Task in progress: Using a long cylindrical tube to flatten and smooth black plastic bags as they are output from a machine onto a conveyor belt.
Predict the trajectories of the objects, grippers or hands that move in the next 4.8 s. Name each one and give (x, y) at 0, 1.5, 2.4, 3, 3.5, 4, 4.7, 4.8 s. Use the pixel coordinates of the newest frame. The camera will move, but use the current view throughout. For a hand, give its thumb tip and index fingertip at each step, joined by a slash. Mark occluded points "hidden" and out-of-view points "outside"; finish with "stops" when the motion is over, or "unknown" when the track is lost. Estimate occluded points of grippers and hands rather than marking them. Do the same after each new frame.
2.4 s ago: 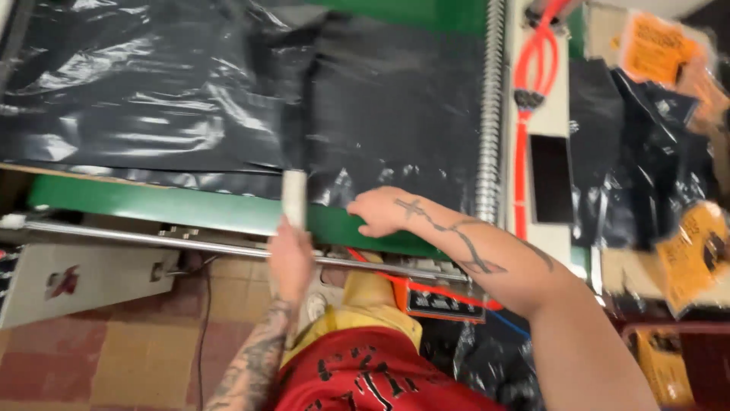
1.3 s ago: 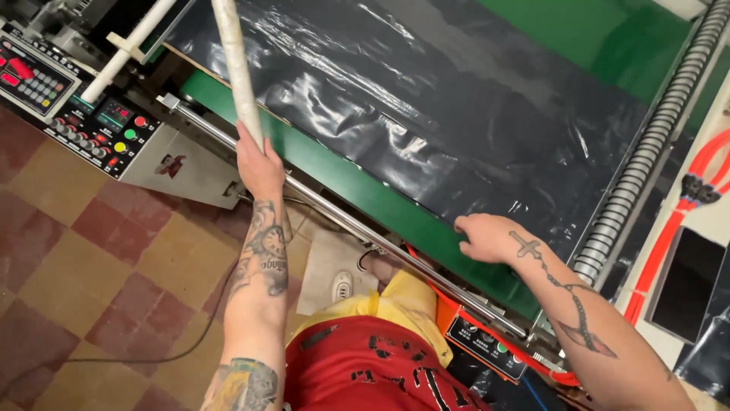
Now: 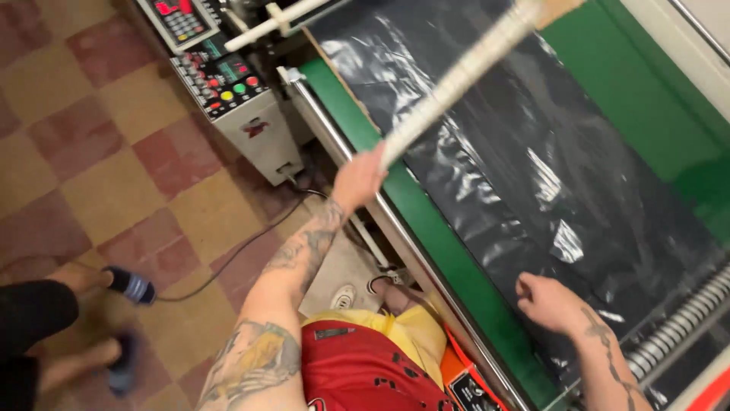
long white cylindrical tube: (452, 87) (536, 241) (383, 54) (552, 269) (460, 90) (364, 32) (557, 285) (556, 259)
left hand: (388, 172)/(385, 144) (437, 255)/(453, 229) (363, 139)/(349, 118) (469, 302)/(484, 276) (397, 185)/(392, 157) (354, 126)/(336, 109) (459, 293)/(478, 270) (449, 274)/(464, 251)
right hand: (522, 300)/(522, 295) (517, 288)/(523, 281) (501, 283)/(510, 265) (492, 324)/(494, 320) outside/(479, 409) (462, 409)/outside (449, 409)/outside (457, 407)/outside

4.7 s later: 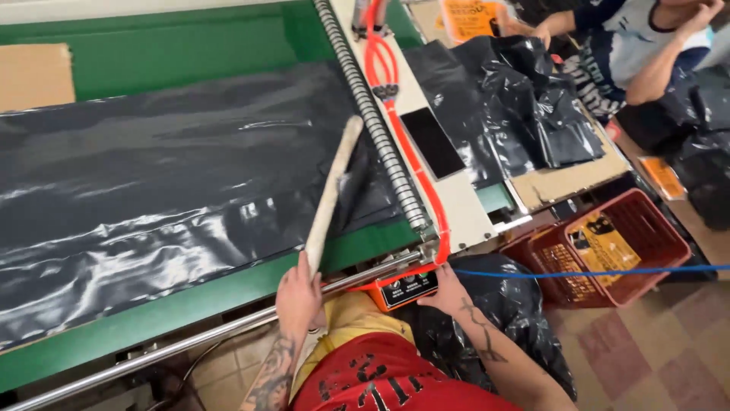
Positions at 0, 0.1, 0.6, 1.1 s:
long white cylindrical tube: (332, 194) (311, 187) outside (4, 274)
left hand: (319, 276)/(303, 253) (299, 280)/(281, 261) (85, 350)/(40, 368) (120, 333)/(80, 343)

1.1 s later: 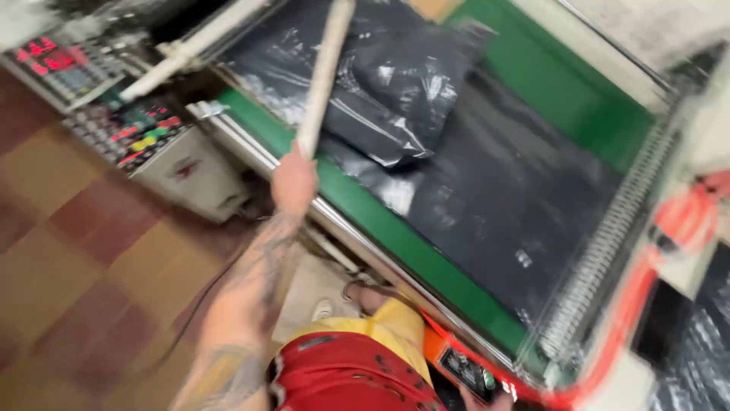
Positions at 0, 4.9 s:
long white cylindrical tube: (324, 75) (215, 161)
left hand: (316, 166)/(298, 147) (251, 252)/(245, 252)

